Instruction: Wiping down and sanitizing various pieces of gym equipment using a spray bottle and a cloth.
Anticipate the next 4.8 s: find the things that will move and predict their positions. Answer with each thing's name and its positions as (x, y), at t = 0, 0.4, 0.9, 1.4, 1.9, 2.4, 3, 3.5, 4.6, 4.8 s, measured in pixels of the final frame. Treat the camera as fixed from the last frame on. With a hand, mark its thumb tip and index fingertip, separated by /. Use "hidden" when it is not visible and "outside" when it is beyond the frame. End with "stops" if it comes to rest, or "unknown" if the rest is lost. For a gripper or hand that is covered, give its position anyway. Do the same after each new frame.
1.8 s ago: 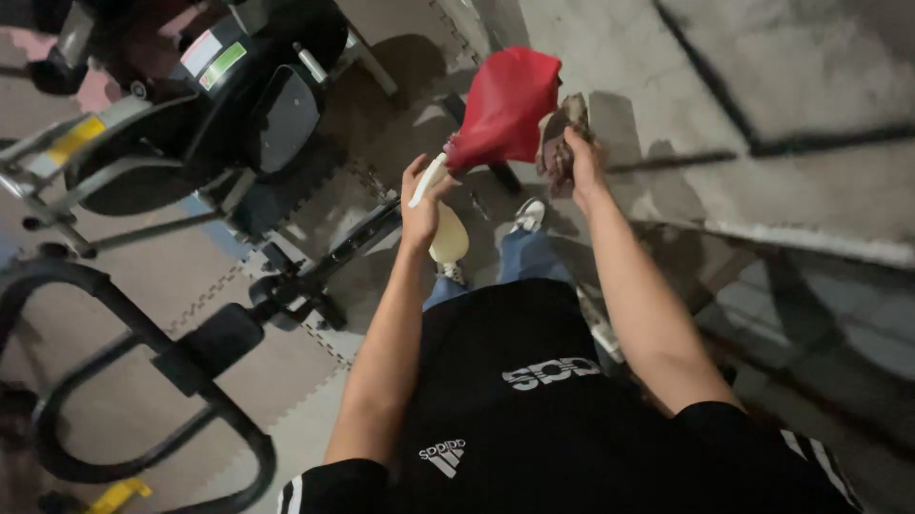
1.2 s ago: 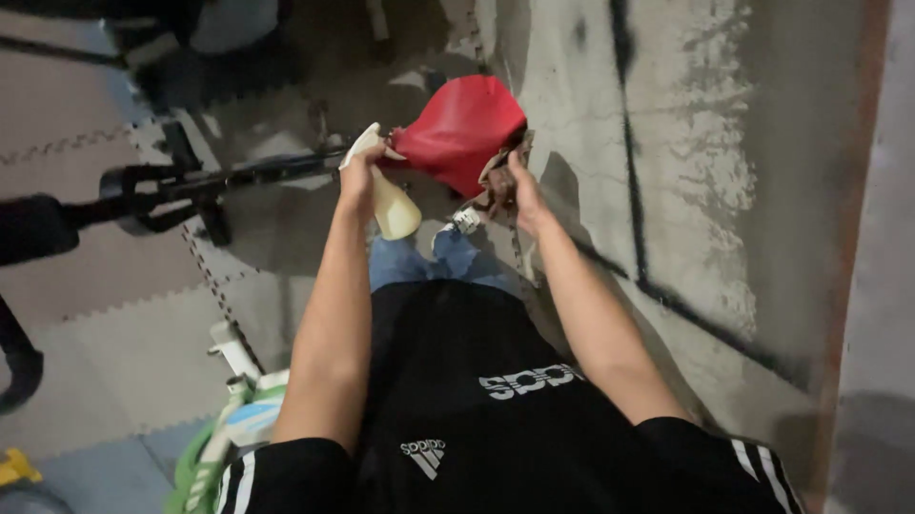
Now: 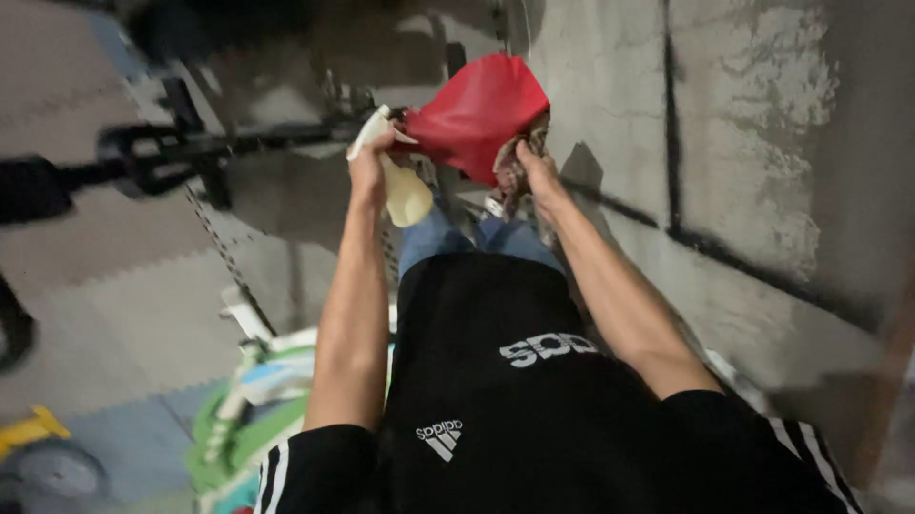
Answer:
pale yellow spray bottle with white trigger: (396, 174) (402, 215) (403, 236) (412, 243) (338, 309) (161, 419) (127, 472) outside outside outside
brown checked cloth: (516, 168) (514, 218) (516, 241) (536, 193) (405, 216) (187, 300) (111, 319) outside outside outside
black exercise bike with red saddle: (257, 140) (267, 162) (260, 167) (253, 167) stops
left hand: (388, 134)/(395, 120) (396, 179)/(398, 159) (405, 200)/(410, 184) (406, 197)/(393, 186) (299, 275)/(310, 256) (94, 405)/(116, 375) (64, 472)/(85, 440) outside outside outside
right hand: (519, 140)/(505, 163) (519, 193)/(504, 213) (522, 215)/(510, 228) (525, 181)/(544, 161) (404, 220)/(399, 195) (181, 307)/(172, 280) (86, 316)/(93, 302) outside outside outside

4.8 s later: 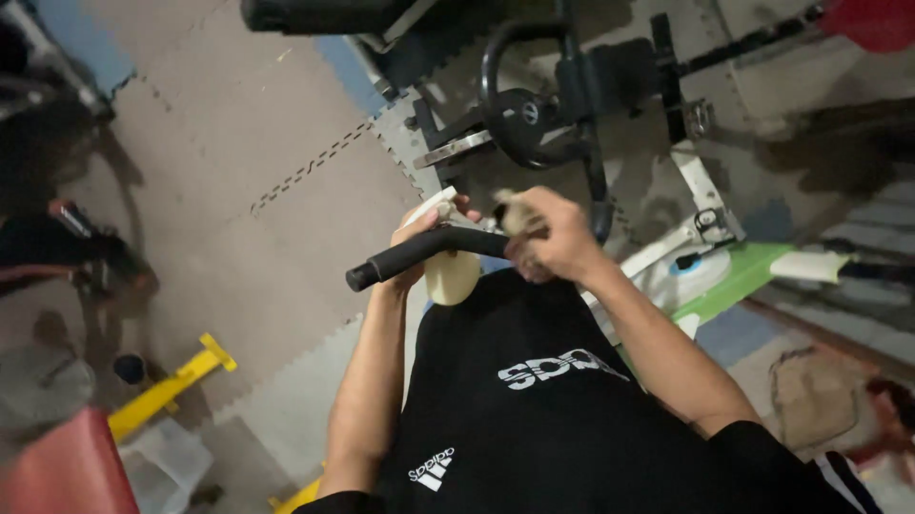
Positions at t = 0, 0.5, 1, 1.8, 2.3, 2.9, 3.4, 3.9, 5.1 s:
pale yellow spray bottle with white trigger: (448, 260) (438, 261) (429, 257) (442, 288) (518, 376) (543, 421) (520, 384) (393, 297) (401, 106)
brown checked cloth: (522, 228) (479, 232) (490, 238) (521, 258) (597, 342) (612, 365) (577, 381) (531, 336) (506, 115)
left hand: (434, 210)/(460, 195) (433, 212)/(458, 201) (439, 222)/(465, 203) (448, 237)/(469, 220) (524, 323)/(532, 317) (559, 365)/(569, 351) (547, 366)/(555, 354) (426, 292)/(436, 288) (440, 99)/(453, 99)
right hand: (526, 234)/(513, 198) (476, 262)/(490, 218) (485, 234)/(491, 217) (501, 260)/(501, 246) (581, 347)/(574, 326) (604, 376)/(598, 355) (582, 395)/(583, 366) (522, 331)/(549, 332) (552, 124)/(517, 147)

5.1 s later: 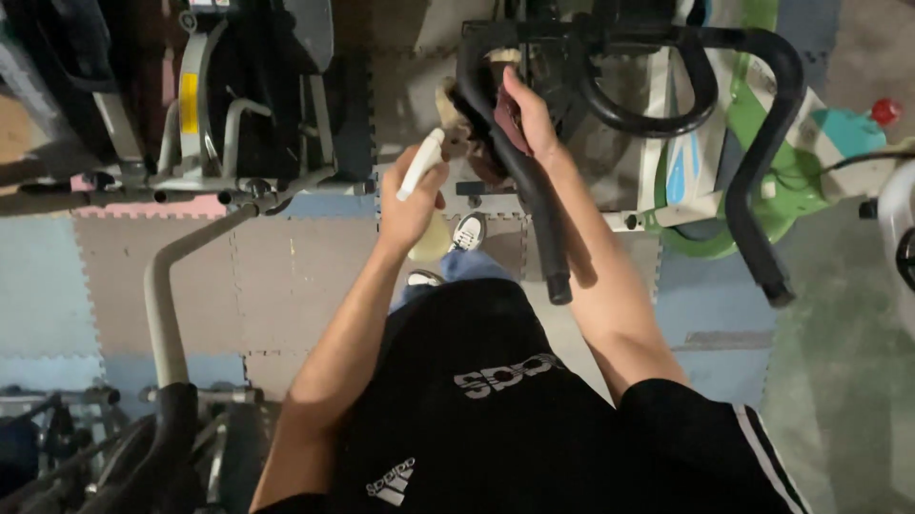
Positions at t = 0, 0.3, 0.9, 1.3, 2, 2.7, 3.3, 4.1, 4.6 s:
pale yellow spray bottle with white trigger: (425, 200) (434, 175) (433, 161) (456, 134) outside outside outside outside outside
brown checked cloth: (479, 117) (558, 207) (480, 93) (516, 94) (536, 103) (590, 98) (625, 178) outside (579, 53)
left hand: (441, 166)/(445, 156) (451, 142)/(454, 136) (447, 124)/(447, 109) (480, 100)/(481, 86) outside outside outside outside outside
right hand: (514, 82)/(511, 124) (572, 174)/(539, 177) (509, 74)/(516, 85) (522, 80)/(528, 72) (548, 111)/(552, 92) (641, 99)/(625, 75) (665, 189)/(651, 170) outside (537, 6)/(544, 18)

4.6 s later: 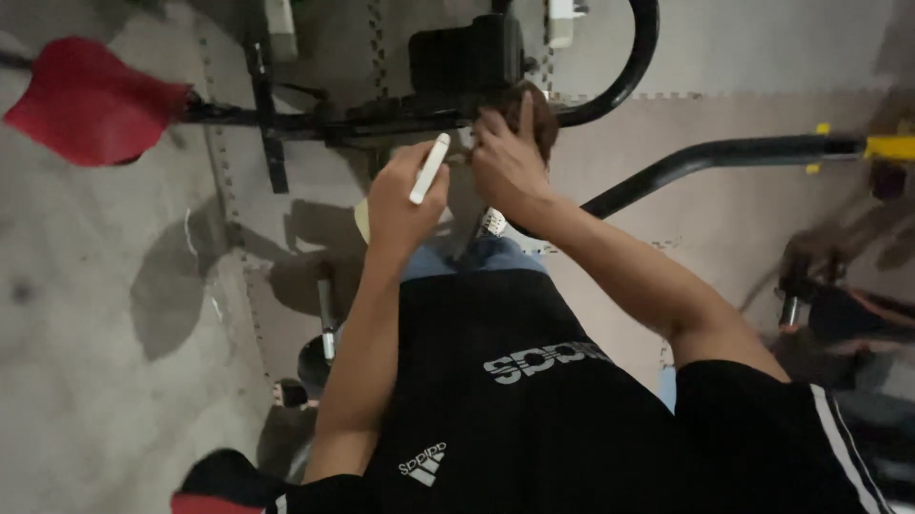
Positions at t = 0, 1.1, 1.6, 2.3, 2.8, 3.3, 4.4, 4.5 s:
pale yellow spray bottle with white trigger: (403, 193) (393, 148) (374, 129) (353, 111) (378, 143) (380, 139) (368, 128) (368, 129)
brown checked cloth: (526, 121) (417, 200) (446, 116) (451, 115) (452, 129) (468, 113) (441, 113) (447, 111)
left hand: (440, 164)/(435, 142) (416, 162)/(415, 138) (390, 145)/(407, 113) (375, 119)/(395, 95) (396, 147)/(409, 126) (396, 142)/(409, 118) (378, 132)/(398, 101) (377, 130)/(396, 99)
right hand: (485, 170)/(487, 157) (421, 226)/(422, 202) (468, 116)/(461, 92) (423, 95)/(437, 88) (481, 142)/(473, 137) (483, 115)/(479, 101) (473, 128)/(454, 111) (475, 121)/(453, 122)

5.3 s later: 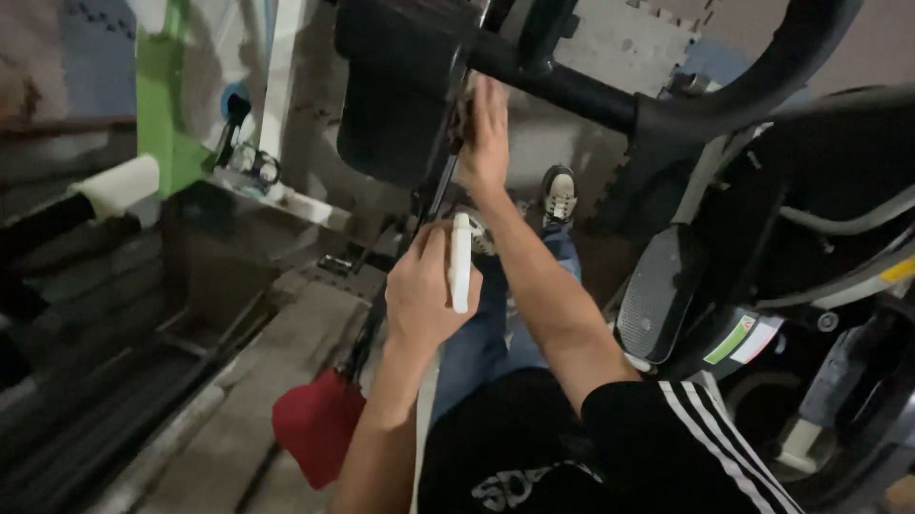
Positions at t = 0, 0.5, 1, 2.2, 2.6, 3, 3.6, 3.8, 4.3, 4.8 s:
pale yellow spray bottle with white trigger: (457, 274) (447, 276) (495, 206) (546, 119) (541, 104) (524, 97) (526, 94) (525, 101) (523, 119) (515, 129)
brown checked cloth: (465, 114) (468, 95) (500, 67) (561, 41) (541, 31) (516, 18) (514, 17) (515, 16) (518, 36) (518, 39)
left hand: (466, 261)/(449, 222) (458, 262)/(447, 229) (508, 188)/(498, 159) (558, 103)/(543, 86) (551, 93)/(539, 79) (534, 90)/(524, 75) (533, 94)/(521, 70) (532, 98)/(522, 77) (523, 110)/(523, 91) (517, 119)/(518, 96)
right hand: (469, 125)/(470, 80) (495, 61)/(485, 57) (496, 70)/(488, 57) (565, 31)/(553, 23) (558, 24)/(552, 13) (518, 19)/(514, 22) (522, 18)/(522, 10) (523, 21)/(523, 8) (516, 54)/(523, 27) (521, 47)/(524, 42)

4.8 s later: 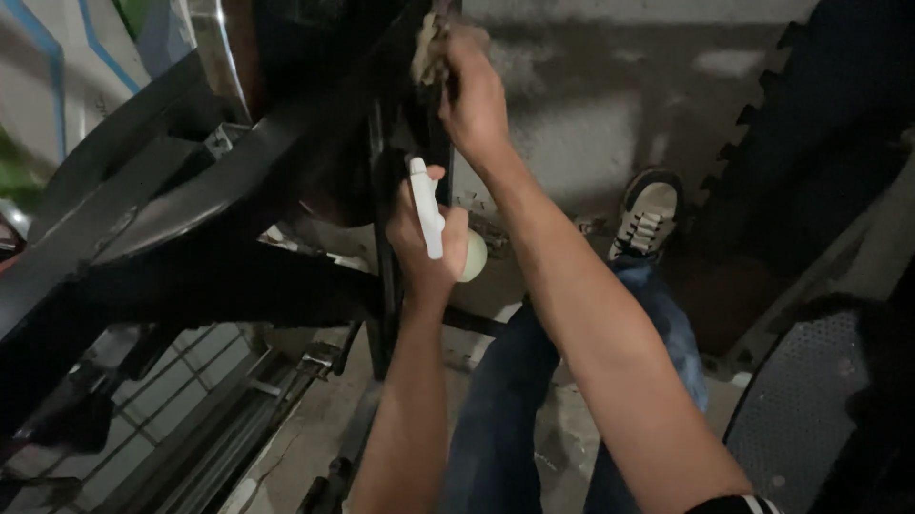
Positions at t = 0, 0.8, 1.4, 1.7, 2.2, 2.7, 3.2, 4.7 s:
pale yellow spray bottle with white trigger: (445, 231) (442, 277) (420, 318) (388, 343) (376, 407) (343, 393) (332, 418) (334, 408)
brown checked cloth: (433, 50) (480, 174) (486, 224) (482, 232) (451, 232) (422, 232) (395, 232) (346, 305)
left hand: (450, 210)/(436, 174) (448, 249)/(432, 206) (423, 287)/(406, 251) (386, 319)/(377, 295) (369, 346)/(361, 322) (337, 371)/(329, 347) (324, 396)/(314, 374) (328, 385)/(306, 361)
right hand: (444, 60)/(446, 50) (500, 188)/(488, 152) (499, 236)/(498, 186) (490, 252)/(487, 203) (400, 170)/(352, 125) (405, 217)/(373, 185) (395, 191)/(384, 206) (353, 316)/(347, 333)

